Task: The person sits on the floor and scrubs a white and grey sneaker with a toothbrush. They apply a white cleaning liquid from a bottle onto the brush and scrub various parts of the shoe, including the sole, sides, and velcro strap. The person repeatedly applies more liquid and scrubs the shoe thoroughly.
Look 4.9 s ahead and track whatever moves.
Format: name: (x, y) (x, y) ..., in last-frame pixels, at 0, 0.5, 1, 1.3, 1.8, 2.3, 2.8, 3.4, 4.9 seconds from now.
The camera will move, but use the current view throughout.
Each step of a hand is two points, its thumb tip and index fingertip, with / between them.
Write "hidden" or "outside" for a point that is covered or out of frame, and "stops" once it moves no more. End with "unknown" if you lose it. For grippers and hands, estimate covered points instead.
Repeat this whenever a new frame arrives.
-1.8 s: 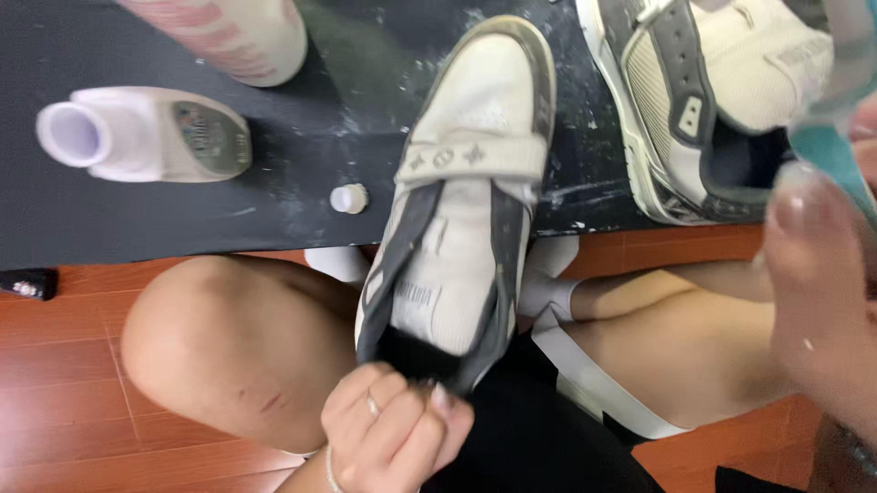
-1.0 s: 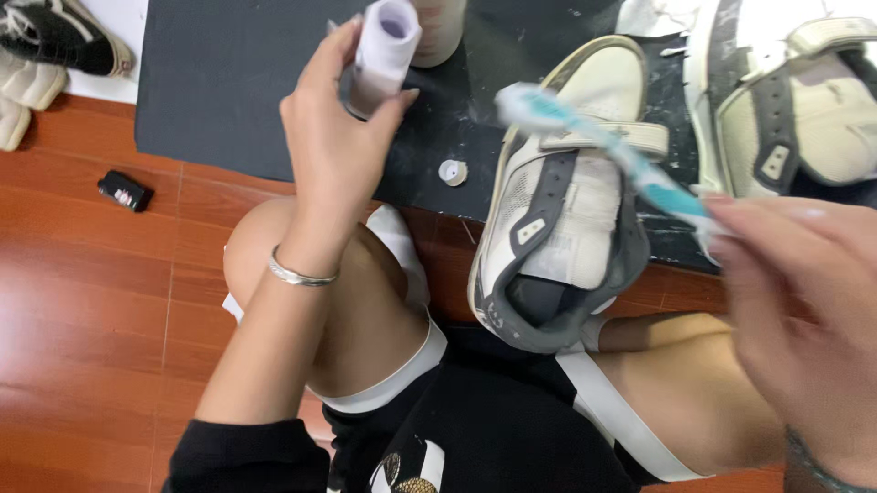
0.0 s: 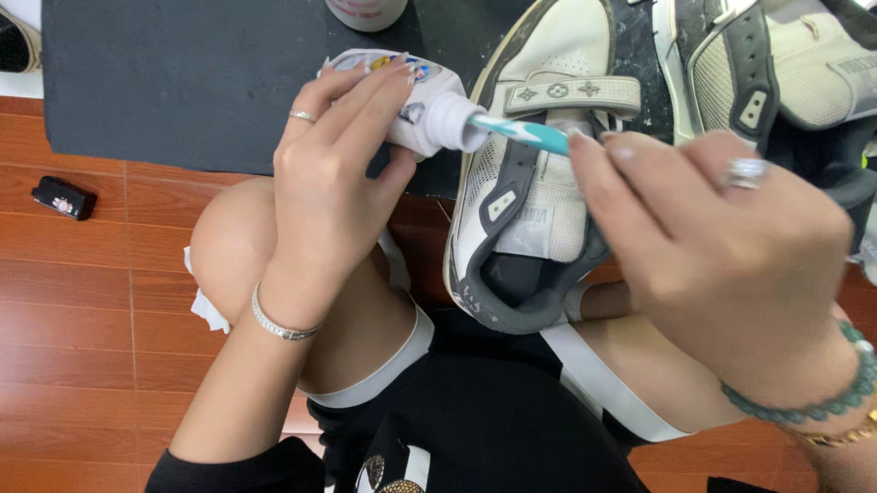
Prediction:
white and grey sneaker: (541, 157) (541, 157) (541, 157) (541, 157) (541, 157) (554, 209) stops
teal and white toothbrush: (521, 133) (548, 163) (633, 156) (704, 69) (644, 118) (635, 230) (644, 235) (653, 236) (637, 273)
white cleaner bottle: (404, 103) (388, 110) (299, 67) (267, 82) (262, 151) stops
left hand: (399, 139)/(402, 81) (394, 139)/(406, 92) (313, 113)/(280, 61) (307, 126)/(244, 70) (511, 310)/(478, 210) (453, 338)/(496, 290) (475, 348)/(499, 299) (486, 333)/(503, 296) (488, 337)/(498, 298)
right hand: (625, 180)/(589, 143) (633, 168)/(591, 159) (762, 179)/(713, 169) (760, 149)/(738, 110) (698, 178)/(678, 131) (712, 271)/(686, 220) (688, 275)/(677, 235) (731, 277)/(672, 226) (693, 302)/(677, 260)

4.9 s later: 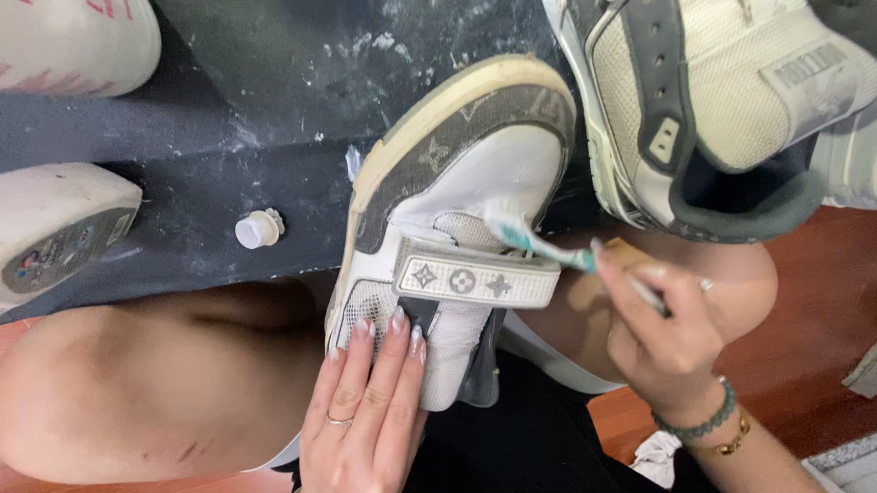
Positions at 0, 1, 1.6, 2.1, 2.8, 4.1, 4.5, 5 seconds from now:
white and grey sneaker: (449, 246) (453, 248) (454, 245) (450, 252) (461, 237) (481, 295) (471, 293) (471, 283)
teal and white toothbrush: (573, 257) (591, 229) (555, 273) (555, 271) (547, 227) (498, 302) (484, 281) (463, 315)
left hand: (411, 382)/(412, 341) (412, 382)/(414, 345) (414, 393)/(415, 349) (414, 384)/(416, 347) (411, 385)/(417, 317) (326, 263)/(311, 207) (340, 273)/(311, 226) (346, 271)/(309, 228)
right hand: (637, 280)/(614, 245) (612, 270)/(615, 234) (595, 298)/(588, 266) (585, 290)/(574, 256) (588, 270)/(580, 232) (554, 348)/(544, 305) (520, 369)/(514, 319) (499, 385)/(493, 334)

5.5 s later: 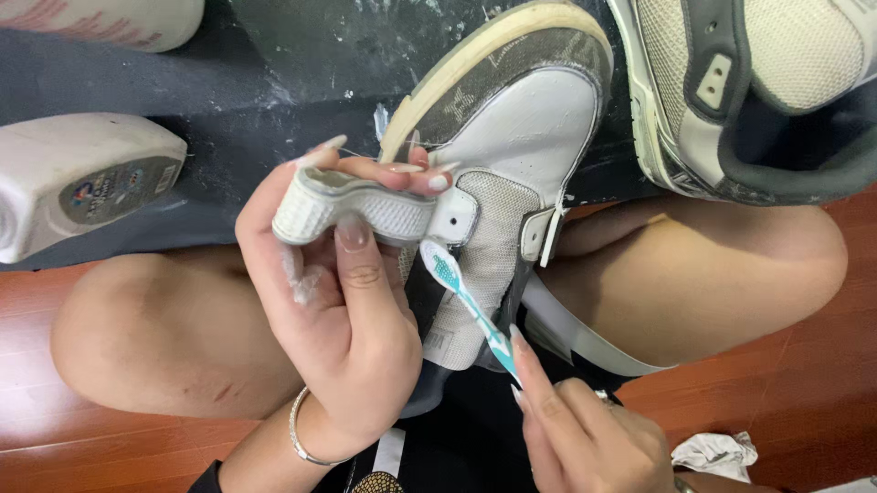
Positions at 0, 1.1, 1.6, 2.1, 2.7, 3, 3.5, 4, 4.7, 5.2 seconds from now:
white and grey sneaker: (491, 199) (489, 218) (477, 213) (487, 217) (482, 233) (474, 238) (476, 248) (469, 239) (458, 200) (472, 192)
teal and white toothbrush: (484, 325) (546, 283) (531, 261) (542, 278) (553, 118) (530, 142) (641, 56) (675, 219) (723, 227) (829, 243)
left hand: (361, 214)/(329, 167) (341, 214)/(297, 173) (336, 225)/(285, 188) (347, 202)/(300, 166) (372, 119)/(372, 84) (419, 123)/(429, 70) (429, 367)/(390, 255) (401, 358)/(433, 349) (416, 327)/(406, 331) (174, 319)/outside
right hand: (536, 391)/(521, 334) (551, 350)/(563, 309) (544, 332)/(556, 289) (567, 325)/(567, 285) (605, 211)/(578, 157) (614, 176)/(588, 119) (684, 185)/(676, 103) (676, 306)/(692, 248) (540, 296)/(597, 291) (655, 284)/(688, 279)

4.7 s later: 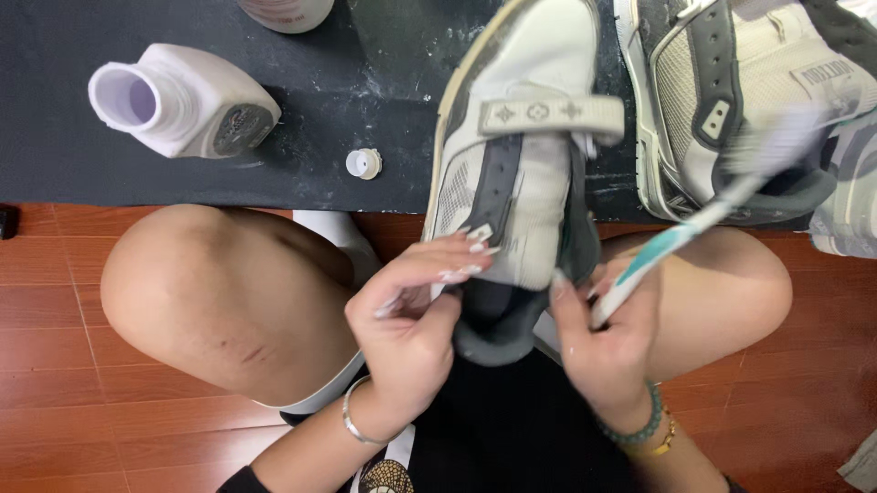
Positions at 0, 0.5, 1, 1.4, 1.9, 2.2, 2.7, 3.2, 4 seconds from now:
white and grey sneaker: (518, 171) (553, 143) (553, 143) (553, 143) (553, 143) (553, 143) (553, 143) (553, 143) (527, 131)
teal and white toothbrush: (692, 226) (761, 238) (605, 305) (554, 250) (596, 288) (575, 355) (556, 326) (647, 320) (794, 323)
white cleaner bottle: (189, 103) (189, 103) (261, 93) (375, 161) (456, 220) (400, 234) (199, 131) (169, 70) (281, 71)
left hand: (456, 287)/(463, 271) (281, 226)/(115, 201) (280, 108)/(232, 67) (330, 168)/(349, 110) (415, 185)/(457, 183) (405, 202)/(441, 214) (211, 121)/(169, 75) (278, 125)/(120, 67) (463, 285)/(477, 263)
right hand: (550, 285)/(598, 278) (643, 273)/(667, 272) (624, 334)/(651, 314) (618, 306)/(620, 273) (659, 331)/(623, 280) (643, 370)/(580, 376) (645, 353)/(582, 384) (708, 368)/(673, 394) (776, 384)/(762, 395)

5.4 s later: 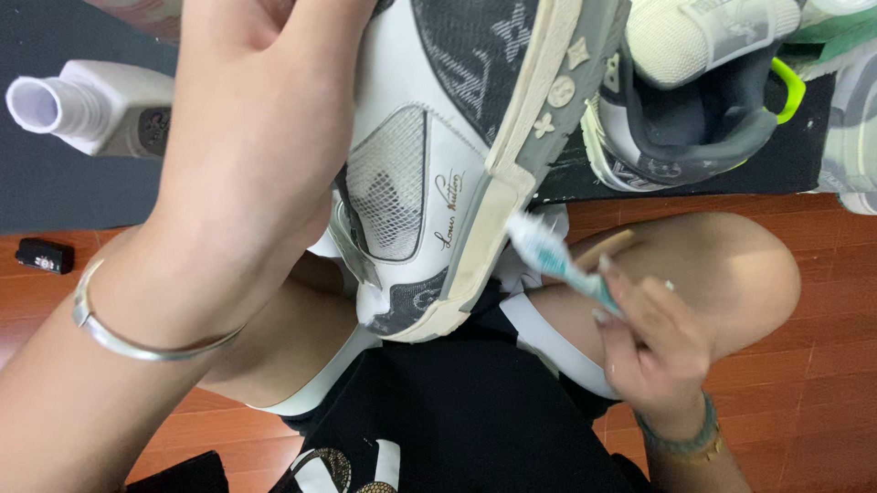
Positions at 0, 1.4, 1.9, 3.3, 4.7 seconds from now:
white and grey sneaker: (459, 151) (470, 154) (448, 154) (463, 220) (465, 256)
teal and white toothbrush: (575, 277) (542, 308) (587, 255) (542, 286) (546, 373)
left hand: outside/(391, 32) (410, 5)/(427, 83) (326, 99)/(365, 161) (360, 173)/(400, 163) (374, 282)/(365, 332)
right hand: (602, 304)/(610, 267) (603, 310)/(597, 303) (618, 296)/(632, 257) (576, 326)/(579, 289) (600, 390)/(598, 358)

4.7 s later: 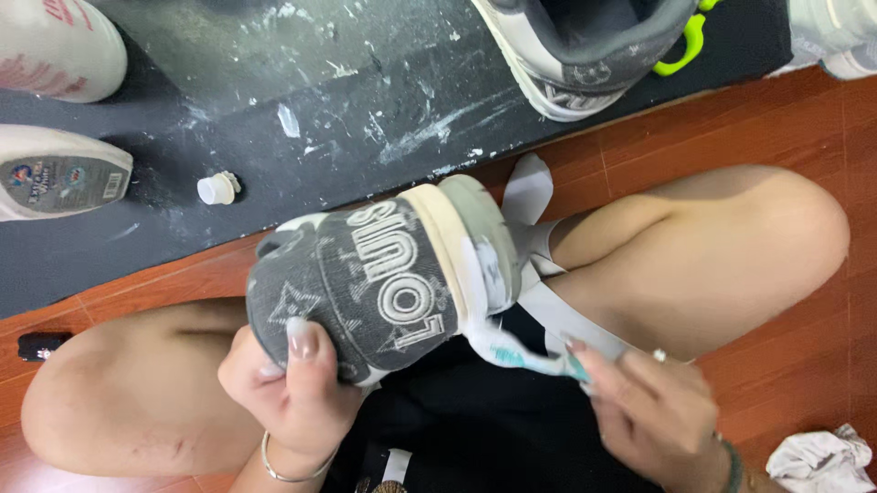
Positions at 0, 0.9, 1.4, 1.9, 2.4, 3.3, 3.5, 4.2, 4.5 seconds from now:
white and grey sneaker: (384, 281) (366, 337) (388, 346) (378, 280) (340, 233) (378, 192) (389, 205) (384, 185) (414, 179)
teal and white toothbrush: (541, 363) (498, 305) (527, 306) (536, 366) (518, 345) (541, 352) (565, 270) (537, 336) (539, 323)
left hand: (313, 324)/(327, 371) (317, 395)/(339, 387) (314, 406)/(329, 405) (245, 287)/(312, 273) (172, 237)/(243, 216) (164, 71)/(254, 95) (197, 45)/(281, 50) (197, 50)/(280, 102) (239, 67)/(307, 109)
right hand: (604, 368)/(590, 338) (573, 354)/(560, 315) (577, 344)/(571, 314) (570, 371)/(566, 342) (557, 360)/(554, 331) (601, 340)/(584, 316) (610, 294)/(589, 267) (614, 306)/(582, 286) (632, 288)/(590, 275)

